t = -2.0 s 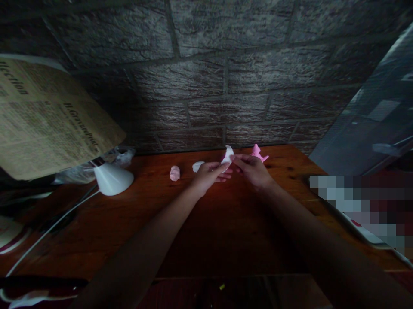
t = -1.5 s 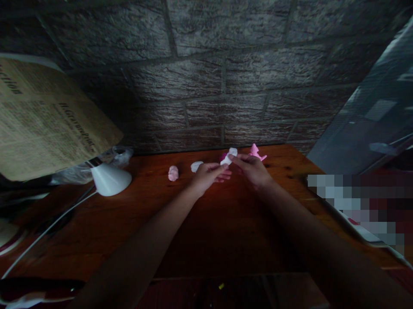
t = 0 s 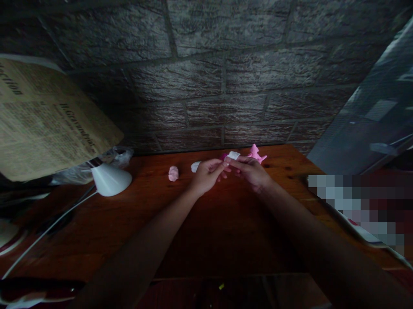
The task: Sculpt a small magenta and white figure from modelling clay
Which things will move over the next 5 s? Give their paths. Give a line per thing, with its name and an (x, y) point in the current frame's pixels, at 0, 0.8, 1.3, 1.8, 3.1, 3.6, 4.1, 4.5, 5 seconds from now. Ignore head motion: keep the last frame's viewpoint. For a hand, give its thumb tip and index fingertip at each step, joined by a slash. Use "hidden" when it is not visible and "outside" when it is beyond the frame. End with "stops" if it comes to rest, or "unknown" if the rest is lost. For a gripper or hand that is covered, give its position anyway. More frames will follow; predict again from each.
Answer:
white modelling clay strip: (233, 156) (228, 159) (223, 163) (218, 161) (225, 173) (226, 172) (225, 169) stops
left hand: (229, 163)/(230, 168) (221, 154)/(221, 166) (221, 158)/(223, 158) (222, 159)/(217, 154) (233, 170)/(230, 165) (233, 166)/(232, 167) (230, 162)/(230, 164) (228, 163)/(229, 166) (227, 161)/(228, 167)
right hand: (224, 159)/(227, 165) (219, 167)/(221, 169) (218, 165)/(222, 173) (219, 168)/(219, 170) (227, 156)/(226, 161) (229, 154)/(226, 154) (226, 159)/(226, 153) (226, 158)/(225, 160) (225, 159)/(224, 159)

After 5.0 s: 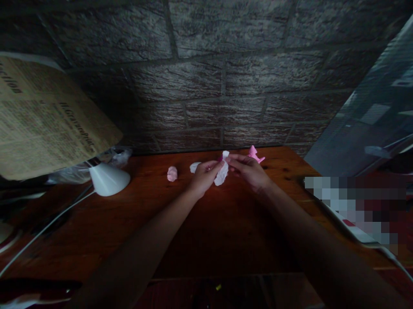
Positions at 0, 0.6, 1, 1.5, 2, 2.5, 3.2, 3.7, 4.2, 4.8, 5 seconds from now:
left hand: (226, 162)/(226, 168) (228, 165)/(227, 164) (229, 164)/(229, 165) (225, 156)/(223, 159) stops

